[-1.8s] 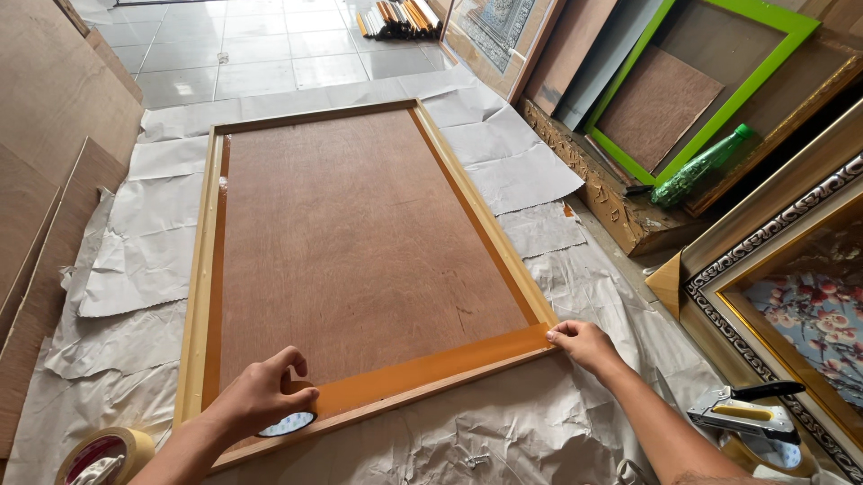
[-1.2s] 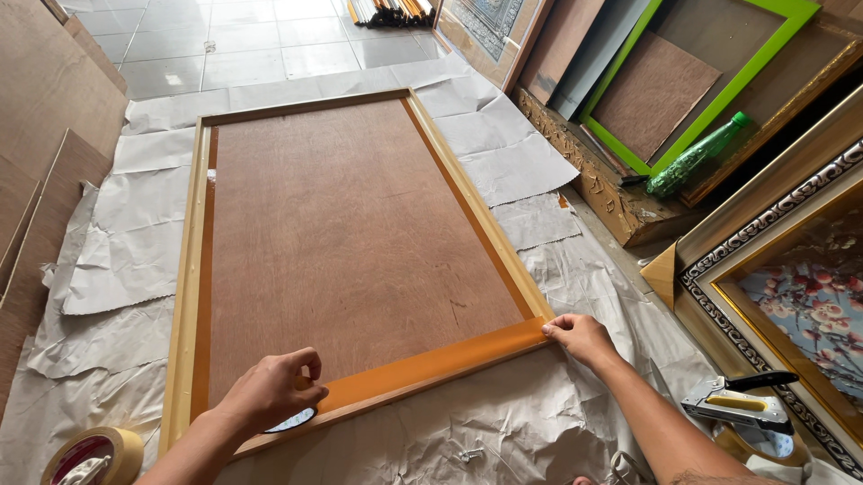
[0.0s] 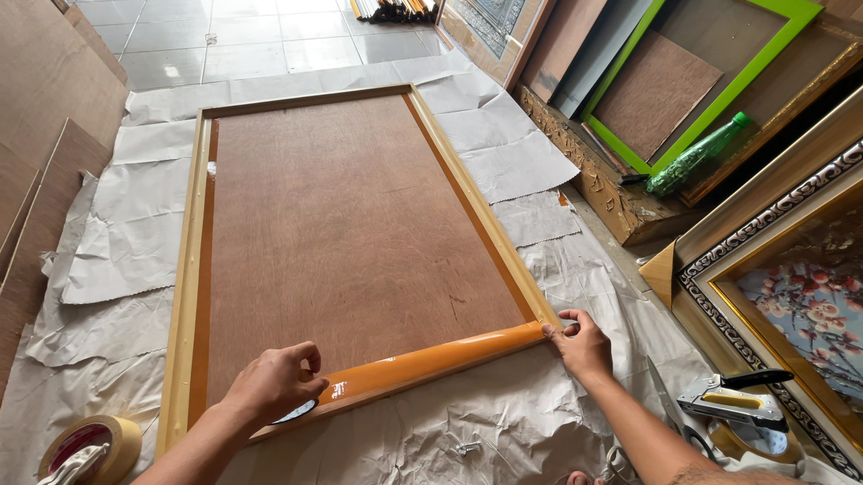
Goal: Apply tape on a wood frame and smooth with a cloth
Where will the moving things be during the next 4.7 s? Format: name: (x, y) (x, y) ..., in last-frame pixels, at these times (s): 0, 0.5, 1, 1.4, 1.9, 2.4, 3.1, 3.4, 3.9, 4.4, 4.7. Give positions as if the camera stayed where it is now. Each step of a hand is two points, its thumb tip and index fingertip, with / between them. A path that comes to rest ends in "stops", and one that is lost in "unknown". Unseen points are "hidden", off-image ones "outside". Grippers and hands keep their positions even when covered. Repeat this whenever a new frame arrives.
left hand: (320, 383)/(311, 379) (318, 383)/(314, 380) (316, 387)/(313, 384) (297, 390)/(295, 388) (292, 395)/(287, 391) (323, 377)/(313, 376) (327, 383)/(317, 384) stops
right hand: (545, 326)/(561, 317) (464, 397)/(455, 357) (438, 415)/(427, 370) (479, 357)/(482, 330) (510, 322)/(516, 344) (539, 314)/(544, 326) (542, 327)/(546, 330) (540, 326)/(546, 331) (543, 326)/(543, 321) (472, 393)/(474, 343) (453, 402)/(456, 349)

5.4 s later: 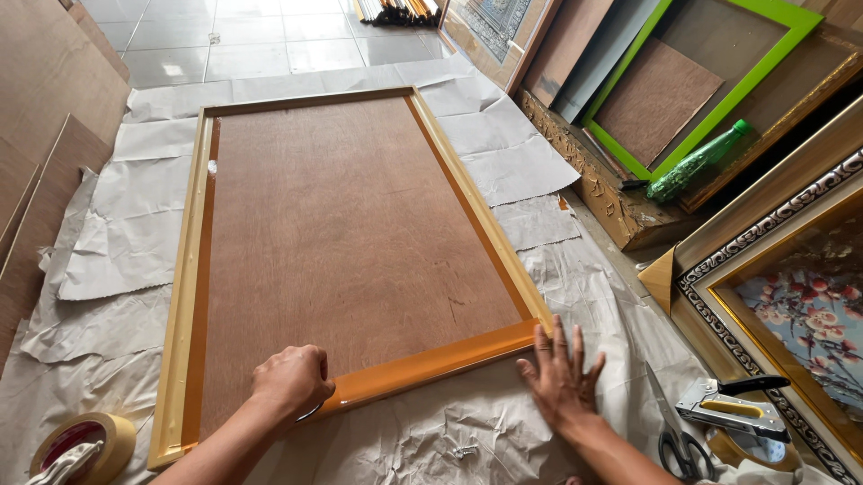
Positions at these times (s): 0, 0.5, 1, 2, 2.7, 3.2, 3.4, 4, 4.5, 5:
brown packing tape roll: (310, 406) (310, 406) (153, 447) (156, 457) hidden hidden hidden (148, 435) (145, 440) (139, 437)
flat metal cutter blade: hidden hidden outside outside outside hidden hidden hidden (185, 424) (194, 425)
left hand: (324, 384)/(322, 384) (335, 384)/(321, 377) (160, 468)/(168, 410) (147, 453)/(158, 425) (163, 435)/(171, 414) (179, 452)/(172, 417) (153, 460)/(168, 416) (158, 463)/(150, 418) (157, 463)/(145, 422) (152, 467)/(142, 421)
right hand: (518, 363)/(536, 326) (403, 434)/(401, 380) (417, 431)/(402, 388) (225, 434)/(196, 404) outside/(195, 436) outside/(166, 456) outside outside (163, 454)/(172, 467) (168, 458)/(173, 475)

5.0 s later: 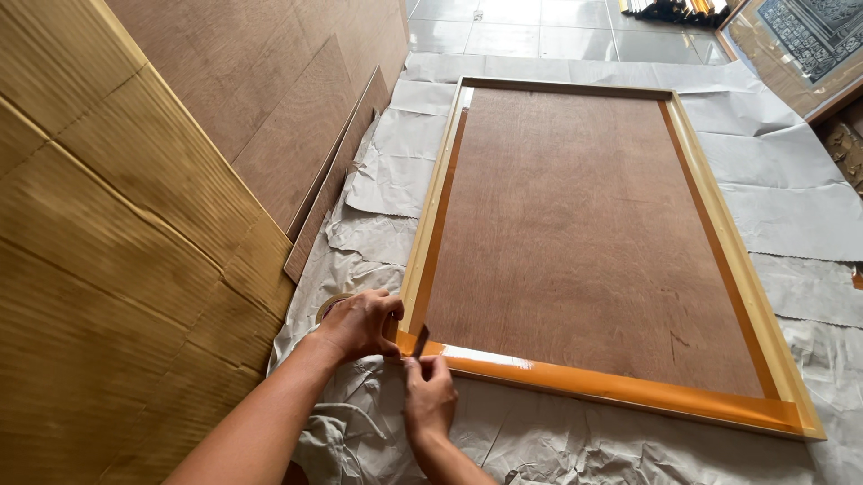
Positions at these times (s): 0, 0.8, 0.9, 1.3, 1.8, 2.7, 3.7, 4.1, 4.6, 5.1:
brown packing tape roll: (386, 330) (388, 330) (387, 330) (385, 331) (334, 373) (414, 385) stops
white cloth: (320, 341) (320, 341) (320, 341) (320, 341) (320, 341) (320, 343) (363, 272) (429, 256) (426, 270) (605, 297)
flat metal cutter blade: (421, 341) (405, 349) (405, 348) (400, 346) (370, 407) (378, 413) stops
left hand: (396, 358)/(396, 320) (396, 356)/(397, 322) (396, 357)/(397, 323) (393, 356)/(395, 324) (359, 404)/(356, 355) (383, 354)/(379, 354) (347, 235)/(335, 237) (401, 262)/(401, 271) (390, 246)/(395, 252) (535, 256)/(528, 247)
right hand: (410, 358)/(409, 373) (404, 365)/(405, 352) (403, 361)/(404, 348) (391, 350)/(395, 341) (369, 419)/(382, 411) (393, 323)/(394, 317) (375, 288)/(375, 287) (391, 199)/(401, 217) (367, 234)/(371, 222) (561, 259)/(553, 218)

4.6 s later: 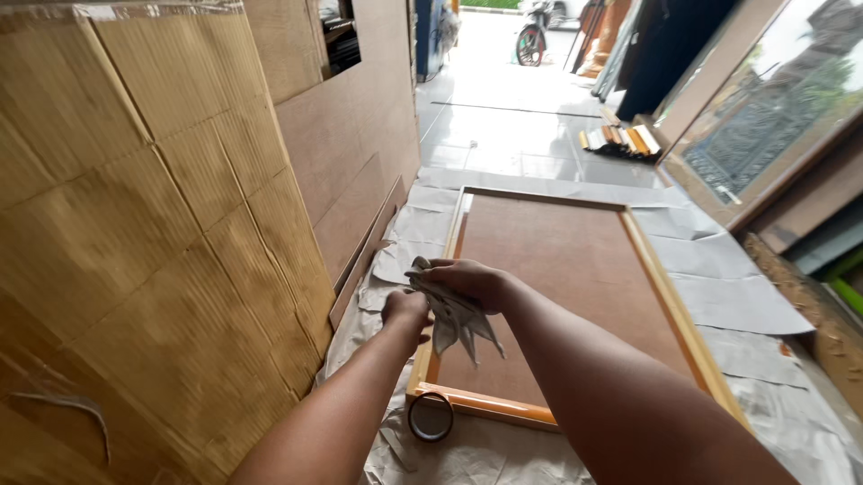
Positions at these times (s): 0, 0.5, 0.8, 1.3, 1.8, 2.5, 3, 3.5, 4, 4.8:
white cloth: (450, 313) (586, 340) (633, 381) (507, 418) (699, 459) (734, 455) (707, 449) (610, 425) (561, 420) (743, 458)
left hand: (422, 296)/(424, 304) (531, 288)/(526, 288) (605, 289)/(602, 284) (462, 442)/(474, 383) (455, 440)/(474, 400) (546, 474)/(532, 417) (549, 469)/(536, 421) (537, 428)/(529, 427) (541, 432)/(534, 428) (699, 473)/(684, 453)
right hand: (416, 278)/(414, 274) (548, 300)/(541, 275) (579, 352)/(582, 348) (521, 436)/(504, 413) (696, 468)/(692, 458) (758, 482)/(724, 463) (720, 476)/(697, 455) (605, 433)/(604, 433) (560, 430)/(561, 427) (738, 470)/(745, 462)

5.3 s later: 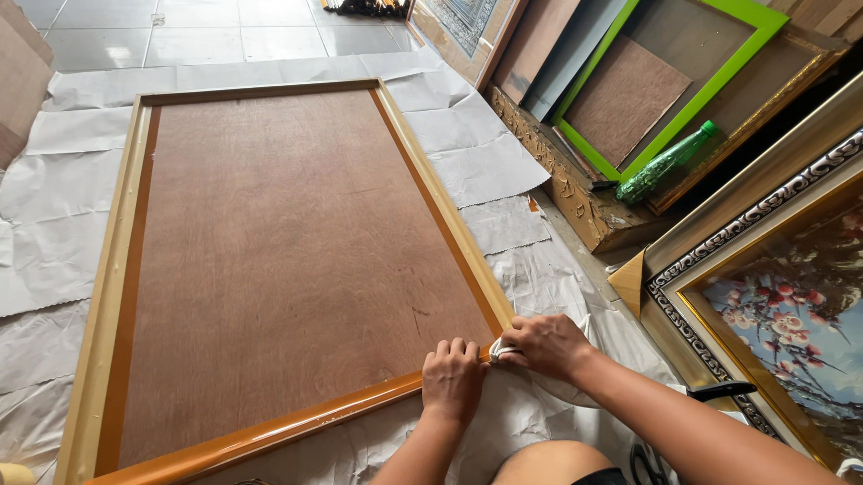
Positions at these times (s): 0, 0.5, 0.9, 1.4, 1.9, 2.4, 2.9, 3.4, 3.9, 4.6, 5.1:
white cloth: (502, 352) (514, 334) (507, 343) (445, 358) (193, 446) (114, 484) outside (113, 482) outside (224, 442) (178, 457)
left hand: (483, 365)/(470, 361) (490, 359)/(494, 357) (497, 359)/(492, 354) (248, 469)/(250, 453) outside outside outside outside outside outside outside/(77, 465)
right hand: (501, 356)/(514, 344) (519, 353)/(511, 342) (520, 359)/(506, 353) (441, 375)/(439, 376) (186, 463)/(189, 458) outside outside outside outside (231, 448)/(228, 444) (171, 482)/(169, 475)

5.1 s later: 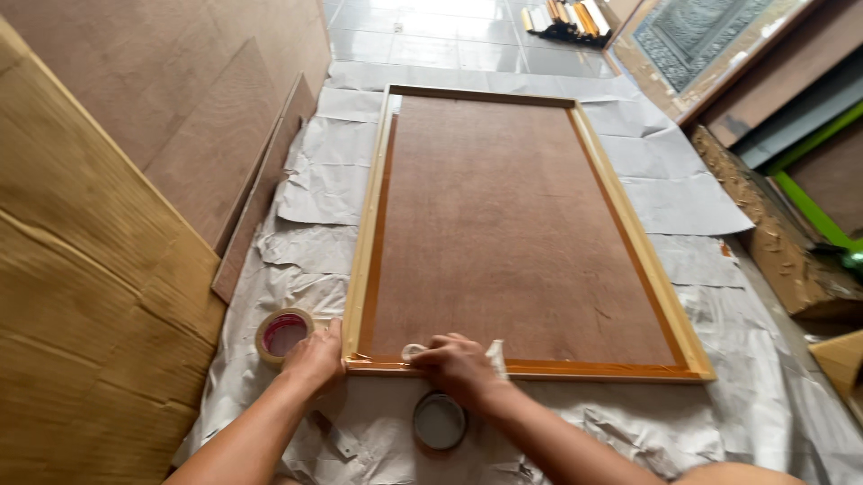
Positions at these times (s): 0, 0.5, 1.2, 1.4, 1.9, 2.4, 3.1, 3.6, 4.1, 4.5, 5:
beige masking tape roll: (286, 337) (286, 337) (286, 337) (286, 337) (286, 337) (286, 337) (286, 337) (291, 335) (403, 363) (483, 367) (505, 393)
white cloth: (418, 354) (585, 359) (674, 364) (632, 360) (562, 356) (655, 360) (433, 352) (415, 398) (436, 438) stops
left hand: (344, 361)/(339, 337) (419, 381)/(431, 346) (495, 417)/(470, 359) (496, 417)/(470, 358) (472, 425)/(471, 359) (493, 427)/(492, 365) (353, 368)/(356, 338) (300, 370)/(300, 344) (372, 393)/(393, 383) (465, 400)/(477, 401) (489, 422)/(490, 419)
right hand: (414, 370)/(408, 365) (599, 364)/(582, 368) (700, 386)/(664, 370) (665, 378)/(630, 373) (577, 383)/(556, 363) (644, 390)/(633, 353) (439, 378)/(422, 349) (363, 399)/(347, 394) (447, 360)/(436, 350) (513, 373)/(497, 350) (530, 409)/(524, 363)

